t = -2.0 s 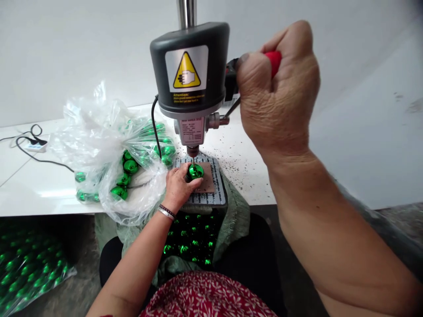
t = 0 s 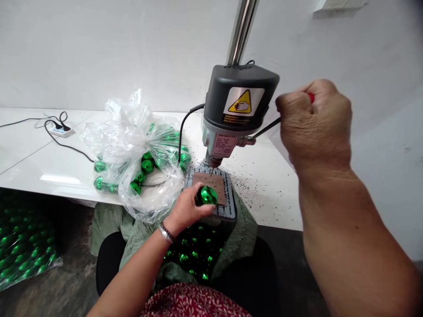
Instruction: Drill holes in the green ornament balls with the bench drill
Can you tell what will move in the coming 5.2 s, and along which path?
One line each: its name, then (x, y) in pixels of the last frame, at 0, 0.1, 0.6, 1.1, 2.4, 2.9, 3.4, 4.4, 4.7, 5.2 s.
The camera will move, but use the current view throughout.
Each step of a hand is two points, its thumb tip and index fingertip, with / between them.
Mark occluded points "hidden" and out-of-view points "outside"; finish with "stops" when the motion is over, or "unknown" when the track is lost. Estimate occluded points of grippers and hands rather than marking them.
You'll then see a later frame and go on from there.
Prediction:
drill feed lever with red knob: (309, 98) (311, 97) (310, 99) (311, 102) (304, 81) (305, 83) (313, 122) (285, 171) (279, 178) (311, 100)
green ornament ball: (208, 195) (204, 206) hidden hidden hidden hidden hidden hidden hidden hidden
green ornament ball: hidden hidden hidden hidden (204, 179) (209, 181) (209, 181) (210, 182) (210, 182) (209, 189)
left hand: (211, 206)/(207, 190) (206, 217)/(206, 197) (165, 172)/(171, 173) (174, 168)/(176, 159) (210, 179)/(206, 176) (215, 187)/(209, 174) (216, 188)/(210, 174) (216, 189)/(211, 175) (216, 189)/(210, 174) (214, 198)/(211, 183)
right hand: (288, 92)/(287, 106) (287, 94)/(285, 108) (287, 92)/(287, 105) (287, 94)/(287, 105) (285, 74)/(301, 88) (288, 74)/(302, 90) (292, 114)/(303, 122) (271, 162)/(272, 165) (262, 170)/(265, 173) (288, 94)/(286, 106)

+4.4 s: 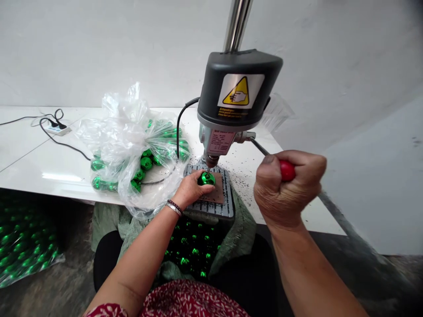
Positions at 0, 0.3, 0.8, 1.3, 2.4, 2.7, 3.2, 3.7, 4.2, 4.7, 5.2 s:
drill feed lever with red knob: (286, 170) (279, 177) (317, 89) (318, 91) (317, 92) (315, 91) (318, 93) stops
green ornament ball: hidden hidden hidden hidden (155, 179) (190, 195) (199, 192) (196, 182) (197, 179) (204, 179) (206, 179)
left hand: (213, 187)/(209, 173) (213, 188)/(208, 172) (211, 197)/(208, 181) (143, 178)/(148, 176) (154, 185)/(153, 166) (186, 187)/(190, 181) (204, 199)/(195, 182) (203, 187)/(193, 174) (201, 185)/(195, 173) (206, 188)/(206, 172) (210, 186)/(206, 173)
right hand: (270, 160)/(271, 163) (260, 169)/(263, 172) (290, 84)/(288, 97) (294, 84)/(286, 97) (293, 81)/(288, 93) (293, 79)/(297, 94) (288, 82)/(301, 94) (292, 84)/(306, 94) (292, 82)/(308, 93) (290, 83)/(310, 94) (283, 88)/(303, 95)

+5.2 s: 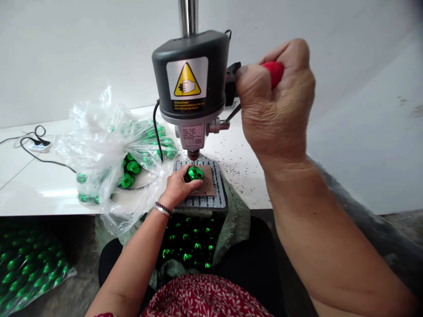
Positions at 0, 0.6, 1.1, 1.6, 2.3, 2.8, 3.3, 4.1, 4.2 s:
drill feed lever with red knob: (273, 73) (272, 72) (272, 70) (272, 100) (263, 139) (255, 157) (254, 159) (273, 82) (275, 81)
left hand: (199, 181)/(195, 168) (194, 173)/(194, 169) (198, 184)/(196, 168) stops
right hand: (239, 71)/(258, 75) (239, 68)/(262, 75) (241, 68)/(266, 75) (247, 93)/(257, 98) (242, 132)/(249, 137) (237, 148)/(240, 152) (238, 144)/(241, 146) (250, 78)/(248, 87) (251, 77)/(249, 87)

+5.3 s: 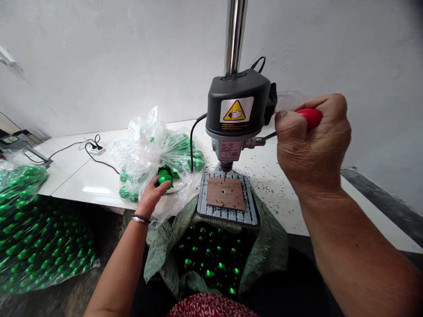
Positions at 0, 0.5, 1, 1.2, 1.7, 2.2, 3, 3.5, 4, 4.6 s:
drill feed lever with red knob: (309, 118) (312, 118) (306, 88) (300, 83) (302, 83) (311, 90) (309, 154) (302, 164) (293, 179) (311, 102)
green ornament ball: (165, 178) (215, 187) (216, 185) (220, 186) (223, 186) (224, 186) (225, 187) (226, 187) (225, 188) (221, 192)
left hand: (169, 180)/(167, 177) (222, 191)/(219, 183) (223, 191)/(217, 177) (224, 194)/(220, 176) (227, 193)/(221, 178) unknown
right hand: (284, 110)/(291, 116) (287, 109)/(294, 115) (282, 81)/(298, 94) (283, 73)/(295, 89) (287, 77)/(290, 89) (285, 87)/(301, 98) (287, 146)/(291, 151) (283, 156)/(288, 162) (277, 169)/(279, 170) (287, 98)/(294, 107)

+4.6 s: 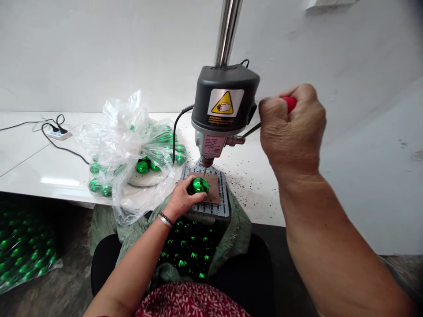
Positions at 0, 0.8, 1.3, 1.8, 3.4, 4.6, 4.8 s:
drill feed lever with red knob: (288, 104) (292, 105) (292, 104) (288, 103) (291, 112) (288, 132) (289, 131)
green ornament ball: (143, 166) (148, 165) (159, 184) (192, 185) hidden (202, 181) (201, 182)
left hand: (204, 195)/(201, 182) (148, 170)/(147, 161) (154, 183)/(159, 173) (196, 188)/(192, 175) unknown
right hand: (268, 96)/(273, 107) (270, 101)/(270, 104) (271, 99)/(272, 107) (264, 97)/(280, 104) (270, 104)/(282, 112) (272, 124)/(272, 132) (272, 125)/(273, 132)

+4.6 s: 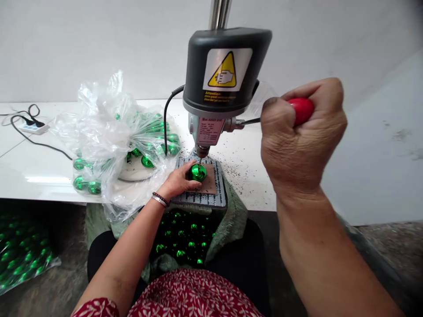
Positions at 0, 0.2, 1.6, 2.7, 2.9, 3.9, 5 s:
drill feed lever with red knob: (300, 110) (301, 109) (301, 113) (285, 102) (290, 103) (294, 125) (277, 152)
left hand: (201, 184)/(197, 161) (203, 185)/(194, 160) (203, 179)/(199, 163) (203, 170)/(199, 166) (203, 174)/(199, 164) (201, 182)/(199, 162) (202, 182)/(199, 163)
right hand: (280, 101)/(279, 111) (281, 101)/(280, 111) (275, 104)/(281, 110) (278, 98)/(270, 94) (283, 97)/(273, 94) (272, 114)/(275, 120) (255, 146)/(260, 149)

